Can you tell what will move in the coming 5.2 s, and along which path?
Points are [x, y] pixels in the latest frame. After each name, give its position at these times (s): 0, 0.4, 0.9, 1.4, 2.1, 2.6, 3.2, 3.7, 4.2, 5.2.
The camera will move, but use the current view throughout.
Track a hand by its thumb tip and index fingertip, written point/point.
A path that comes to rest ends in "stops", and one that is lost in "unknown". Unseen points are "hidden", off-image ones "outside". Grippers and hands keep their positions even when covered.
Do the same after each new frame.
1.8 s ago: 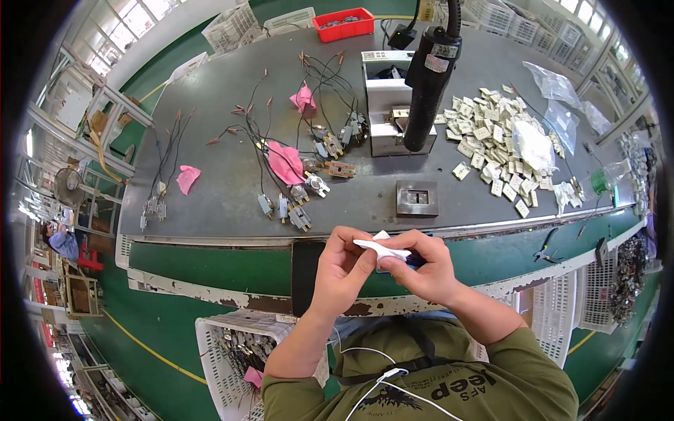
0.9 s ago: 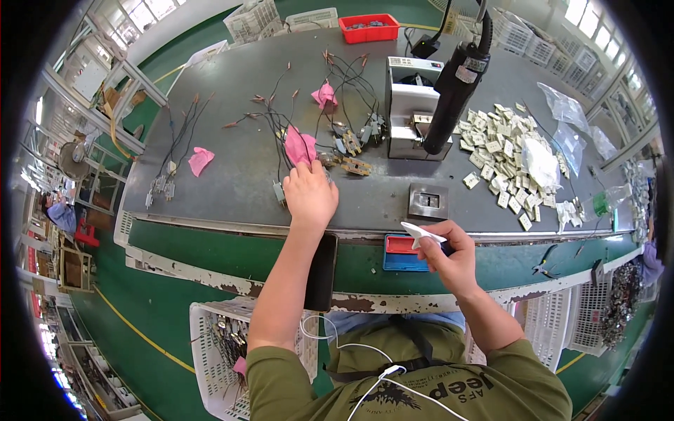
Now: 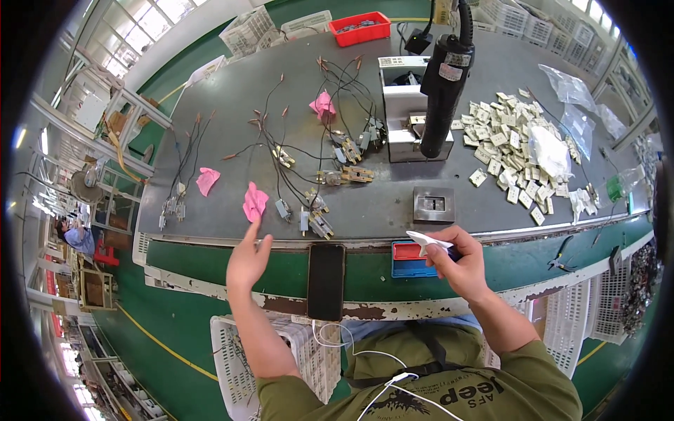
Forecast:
white wiping cloth: [425, 242] [443, 245] [429, 250] [436, 251] [407, 284] [408, 287] [405, 287] [406, 285] [406, 287] [411, 290]
small blue-handled screwdriver: [453, 253] [472, 248] [469, 250] [466, 252] [440, 286] [443, 290] [441, 291] [443, 290] [442, 292] [447, 294]
grey and brass switch assembly with black wire: hidden [246, 295] [325, 282] [349, 284] [373, 295] [376, 299] [369, 298] [368, 296] stops
left hand: [264, 238]/[250, 220] [242, 294]/[223, 259] [335, 305]/[310, 270] [364, 307]/[347, 278] [381, 323]/[365, 286] stops
right hand: [430, 248]/[428, 240] [451, 251]/[451, 242] [439, 251]/[435, 245] [446, 261]/[440, 251] [415, 297]/[407, 287] [416, 303]/[408, 292] [416, 303]/[407, 288] [413, 304]/[406, 289] [414, 304]/[405, 289] [422, 305]/[413, 292]

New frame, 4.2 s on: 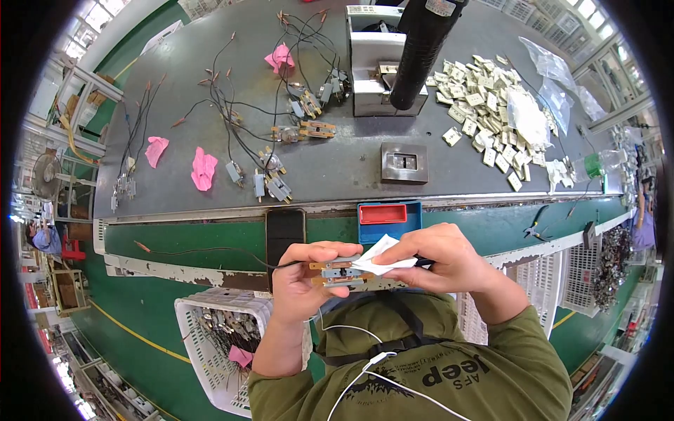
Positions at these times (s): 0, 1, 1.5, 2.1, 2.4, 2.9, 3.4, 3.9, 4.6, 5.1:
white wiping cloth: [381, 257] [388, 261] [383, 264] [384, 261] [384, 264] [385, 259] [386, 262] [409, 247] [422, 213] [384, 230]
small blue-handled screwdriver: [423, 262] [429, 265] [423, 268] [427, 265] [426, 266] [427, 263] [428, 265] [443, 254] [448, 218] [419, 238]
grey and brass switch assembly with black wire: [339, 273] [341, 267] [343, 266] [342, 266] [342, 267] [343, 266] [344, 266] [364, 256] [229, 327] hidden
right hand: [391, 276]/[381, 260] [400, 277]/[390, 264] [392, 285]/[382, 270] [393, 284]/[385, 268] [395, 282]/[386, 267] [393, 282]/[385, 265] [396, 282]/[388, 268] [409, 273]/[402, 259] [427, 217]/[425, 210] [394, 249]/[387, 206]

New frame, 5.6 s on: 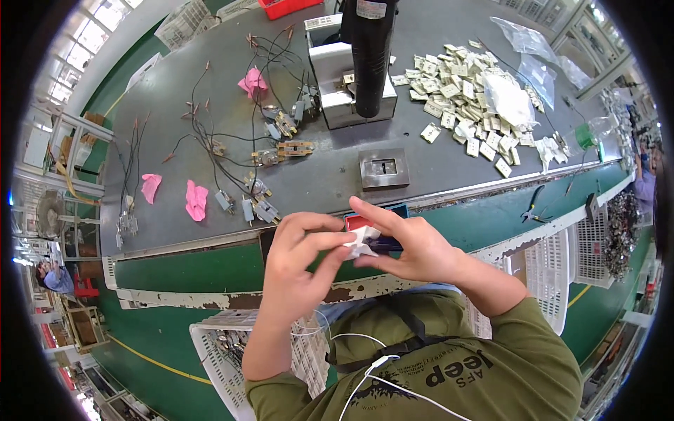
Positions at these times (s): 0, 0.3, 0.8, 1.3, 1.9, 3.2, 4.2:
white wiping cloth: [361, 242] [315, 249] [331, 242] [348, 250] [337, 248] [272, 234] [278, 243]
small blue-handled screwdriver: [388, 244] [410, 224] [373, 238] [390, 231] hidden [325, 225] [311, 274]
left hand: [346, 251]/[346, 238] [309, 234]/[307, 226] [322, 232]/[319, 220] [328, 240]/[332, 228] [319, 226]/[313, 219] [274, 219]/[271, 212] [285, 218]/[281, 211]
right hand: [369, 264]/[354, 200] [396, 235]/[384, 217] [338, 253]/[345, 236] [362, 240]/[359, 239] [366, 225]/[368, 229] [323, 241]/[302, 233] [307, 286]/[295, 282]

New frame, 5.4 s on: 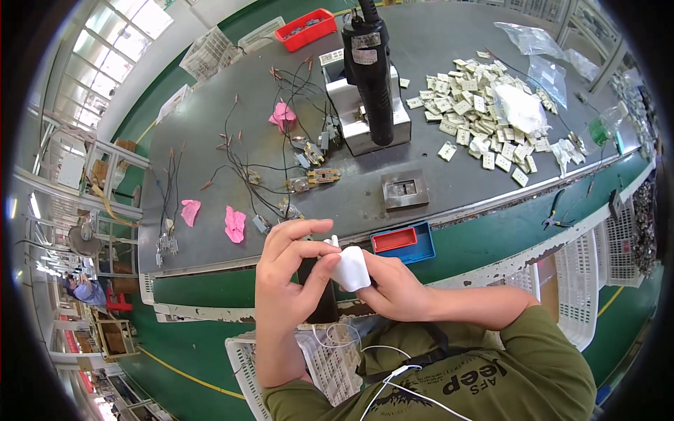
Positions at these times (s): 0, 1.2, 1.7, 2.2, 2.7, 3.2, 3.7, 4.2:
white wiping cloth: [351, 267] [354, 271] [372, 225] [368, 250] [372, 252] [369, 248] [389, 234] [389, 229]
small blue-handled screwdriver: hidden hidden hidden [395, 264] [400, 260] [405, 255] [422, 238] [423, 234]
grey and brass switch assembly with black wire: [323, 177] [323, 177] [323, 177] [323, 177] [323, 177] [323, 177] [323, 173] [202, 258]
left hand: [337, 258]/[330, 247] [344, 248]/[338, 244] [384, 272]/[374, 243] [359, 252]/[350, 240] [371, 256]/[365, 241] [372, 253]/[367, 243] [321, 180]/[324, 159] [225, 242]/[192, 237]
right hand: [352, 287]/[339, 256] [380, 272]/[351, 242] [374, 229]/[372, 219] [370, 243]/[366, 239] [377, 247]/[381, 245] [380, 262]/[375, 242] [400, 240]/[398, 233] [401, 236]/[399, 229]

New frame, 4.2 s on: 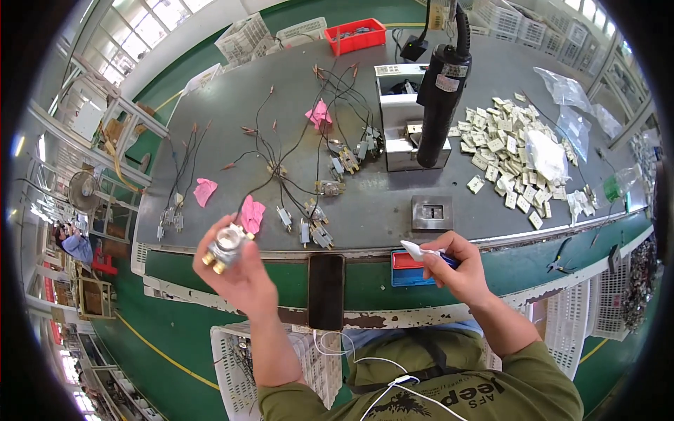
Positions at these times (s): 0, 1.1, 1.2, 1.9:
white wiping cloth: [415, 250] [429, 258] [430, 257] [424, 255]
grey and brass switch assembly with black wire: [225, 247] [336, 324] [341, 326] [346, 302]
crumpled pink paper slip: [318, 115] [302, 157] [302, 157] [295, 165]
left hand: [253, 235]/[217, 223] [328, 346]/[343, 305] [334, 348]/[343, 304] [358, 322]/[324, 287]
right hand: [426, 259]/[424, 251] [443, 256]/[445, 251] [443, 256]/[444, 251] [441, 261]/[437, 254]

